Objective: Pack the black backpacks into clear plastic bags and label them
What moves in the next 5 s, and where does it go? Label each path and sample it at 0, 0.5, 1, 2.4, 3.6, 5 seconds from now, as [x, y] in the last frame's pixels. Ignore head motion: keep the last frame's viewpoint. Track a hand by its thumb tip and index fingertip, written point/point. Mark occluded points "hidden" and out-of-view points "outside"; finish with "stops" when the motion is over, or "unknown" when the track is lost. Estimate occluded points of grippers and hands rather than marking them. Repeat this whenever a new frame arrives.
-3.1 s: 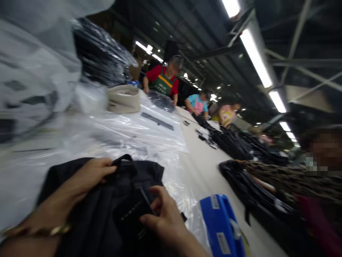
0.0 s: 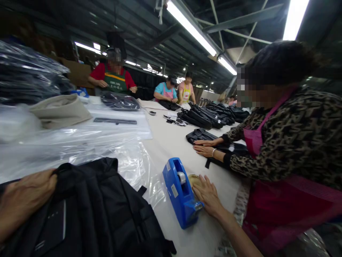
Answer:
black backpack: hidden [77, 221] outside hidden [59, 241] [51, 244]
right hand: [198, 188]/[195, 185] [136, 164]/[143, 172] [144, 207]/[151, 193] [127, 253]/[132, 220] [108, 180]/[102, 175] [94, 143]/[103, 151]

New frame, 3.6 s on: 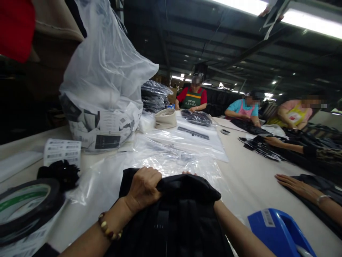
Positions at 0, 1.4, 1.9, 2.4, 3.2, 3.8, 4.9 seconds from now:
clear plastic bag: hidden [176, 160] [181, 160] [179, 156] [183, 158] [184, 160] [177, 160]
left hand: [165, 178]/[157, 186] [170, 166]/[169, 157] [170, 155]/[171, 157] [170, 144]/[171, 149] [180, 148]/[180, 153] [180, 150]/[182, 151] [157, 157]/[158, 159]
right hand: [186, 184]/[181, 177] [190, 148]/[191, 157] [192, 145]/[195, 156] [185, 152]/[194, 155] [190, 151]/[195, 147] [197, 158]/[200, 137] [207, 166]/[201, 161]

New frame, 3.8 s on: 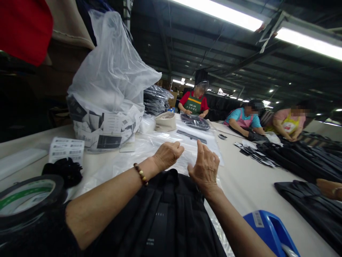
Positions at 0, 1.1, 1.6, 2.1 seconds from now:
clear plastic bag: [182, 161] [176, 161] [169, 161] [167, 171]
left hand: [178, 152]/[180, 153] [156, 157]/[157, 159] [126, 153]/[124, 157] [123, 158]/[127, 162]
right hand: [194, 160]/[197, 141] [203, 168]/[198, 163] [217, 175]/[215, 176] [206, 185]/[213, 189]

